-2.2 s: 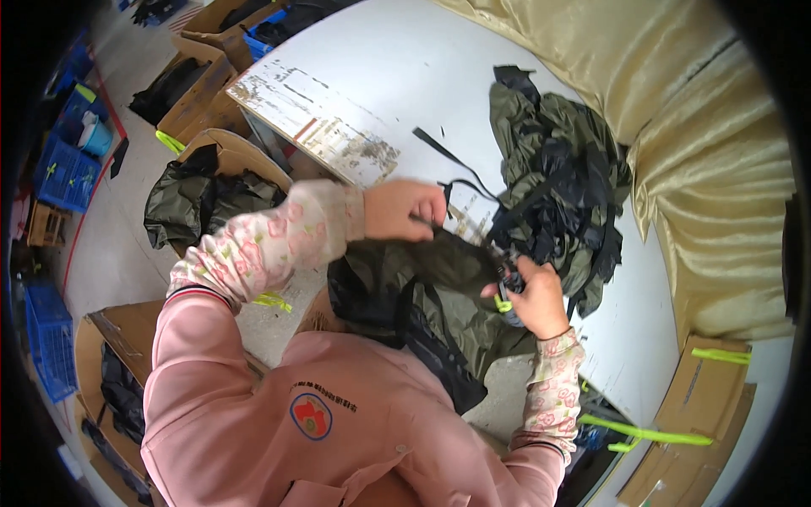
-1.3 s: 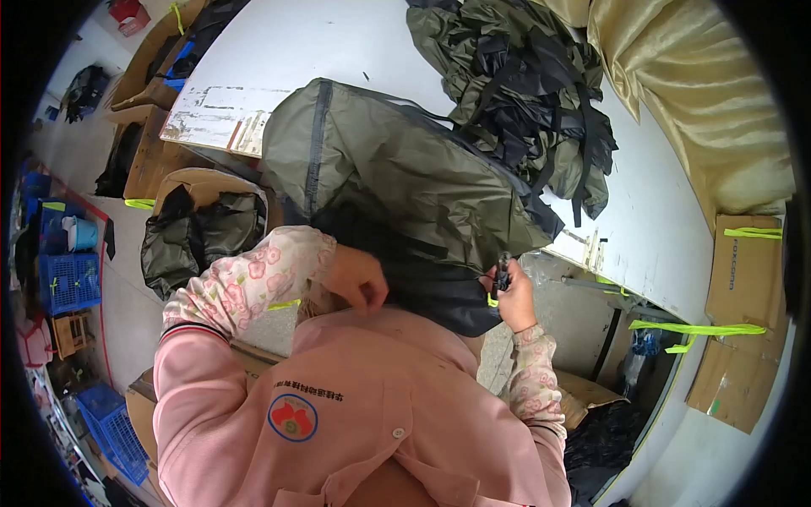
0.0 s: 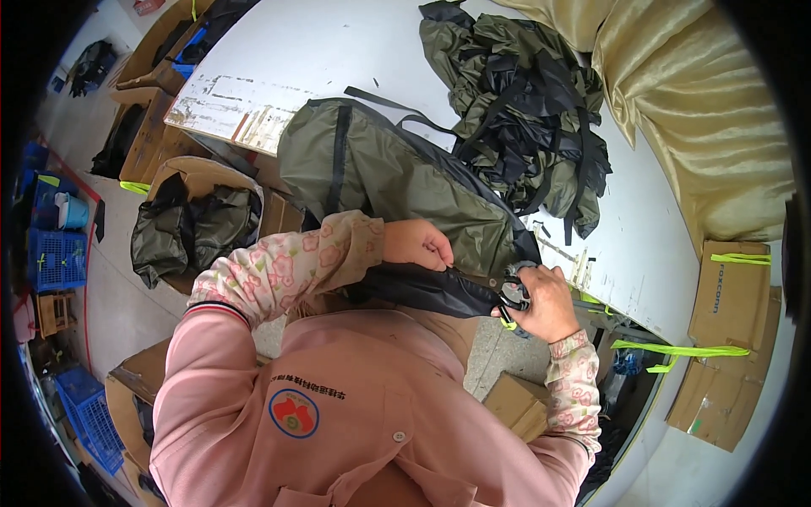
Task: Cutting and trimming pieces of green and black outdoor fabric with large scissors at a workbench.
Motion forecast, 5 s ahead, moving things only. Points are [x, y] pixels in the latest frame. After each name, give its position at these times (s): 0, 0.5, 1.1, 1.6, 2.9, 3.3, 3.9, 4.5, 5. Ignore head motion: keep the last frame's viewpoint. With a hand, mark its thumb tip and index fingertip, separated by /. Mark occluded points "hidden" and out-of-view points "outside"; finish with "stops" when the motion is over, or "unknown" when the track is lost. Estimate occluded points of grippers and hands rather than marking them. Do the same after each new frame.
large black scissors with neon ribbon: [497, 285] [498, 285] [488, 275] [537, 240] [529, 247] [433, 227] [440, 232] [439, 240] [444, 238]
green and black fabric bag: [399, 203] [398, 205] [393, 204] [385, 204] [377, 218] [352, 211] [358, 215] stops
left hand: [442, 271]/[448, 269] [441, 273]/[448, 271] [401, 264]/[410, 251] [329, 284]/[325, 287] [358, 223]/[371, 222] [384, 250]/[387, 234] [377, 254]/[381, 243] [378, 254]/[389, 239] [378, 256]/[390, 240]
right hand: [501, 312]/[524, 288] [506, 308]/[527, 289] [465, 288]/[477, 278] [505, 253]/[521, 253] [510, 266]/[522, 258] [409, 245]/[415, 228] [422, 248]/[440, 233] [454, 262]/[475, 234] [459, 262]/[480, 237]

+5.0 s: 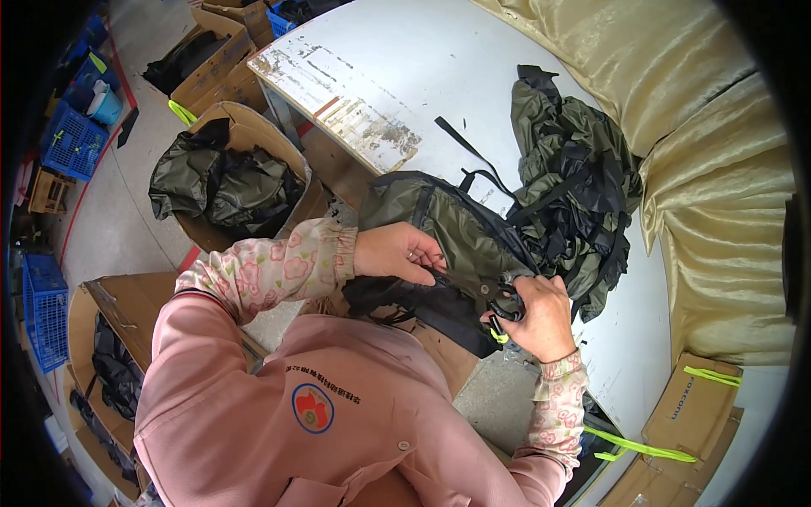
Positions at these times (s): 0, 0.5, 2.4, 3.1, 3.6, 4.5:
large black scissors with neon ribbon: [489, 290] [591, 245] [608, 348] [507, 262] [558, 308] [557, 336]
green and black fabric bag: [450, 256] [320, 203] [339, 203] stops
green and black fabric bag: hidden [585, 200] [476, 241] [440, 247] [461, 256] [444, 268]
left hand: [429, 286]/[443, 275] [166, 119]/[166, 117] [319, 144]/[306, 127] [477, 275]/[485, 263] [508, 302]/[518, 287] [495, 325]/[506, 324]
right hand: [495, 314]/[520, 299] [576, 238]/[590, 241] [575, 340]/[585, 345] [512, 288]/[524, 276] [534, 310]/[548, 307] [534, 352]/[558, 346]

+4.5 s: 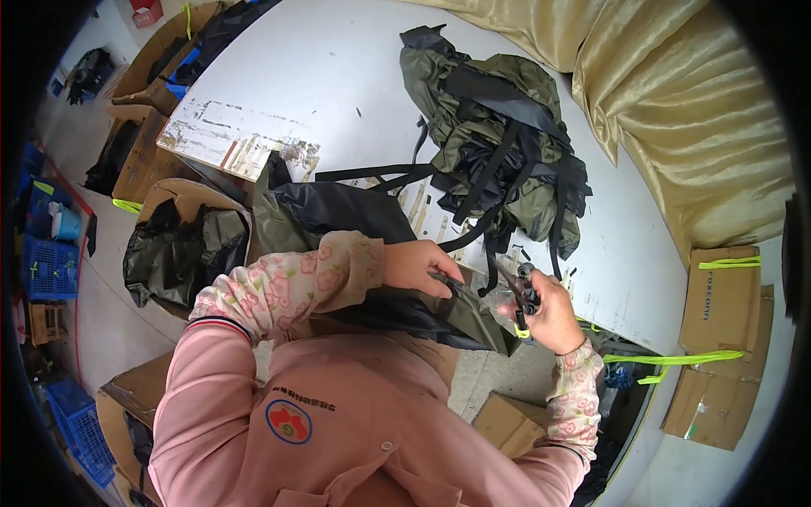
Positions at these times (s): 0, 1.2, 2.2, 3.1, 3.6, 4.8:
large black scissors with neon ribbon: [522, 288] [505, 309] [504, 303] [554, 264] [548, 262] [428, 243]
green and black fabric bag: [374, 260] [376, 257] [375, 255] [391, 276] [394, 280] [375, 284]
left hand: [447, 298]/[461, 293] [448, 308]/[463, 303] [449, 311]/[459, 305] [357, 242]/[359, 224] [346, 246]/[348, 240] [365, 249]/[369, 237]
right hand: [501, 313]/[527, 297] [511, 340]/[534, 317] [514, 332]/[538, 310] [521, 286]/[538, 276] [523, 282]/[538, 275] [443, 274]/[470, 246]

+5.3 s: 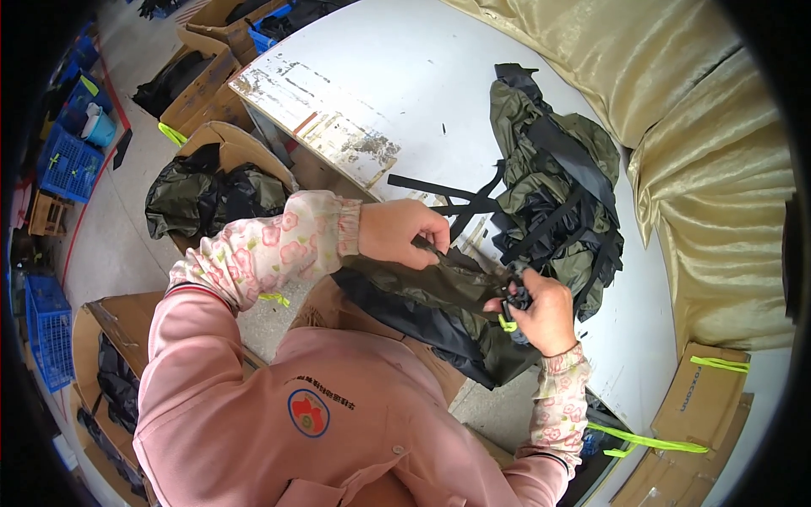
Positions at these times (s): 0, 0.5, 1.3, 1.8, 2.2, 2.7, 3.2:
large black scissors with neon ribbon: [502, 286] [533, 332] [503, 329] [514, 326] [511, 319] [513, 319] [519, 304]
green and black fabric bag: [431, 302] [435, 231] [437, 213] [434, 219] [431, 218] [432, 220] [429, 225]
left hand: [431, 261]/[437, 251] [487, 224]/[495, 220] [468, 287]/[476, 284] [473, 293]/[477, 288] [473, 296]/[478, 293] [474, 298]/[479, 294] [486, 309]/[492, 300]
right hand: [499, 304]/[526, 295] [517, 331]/[526, 328] [493, 330]/[502, 333] [508, 345]/[530, 340] [513, 341]/[533, 334] [520, 339]/[539, 332] [494, 316]/[509, 310]

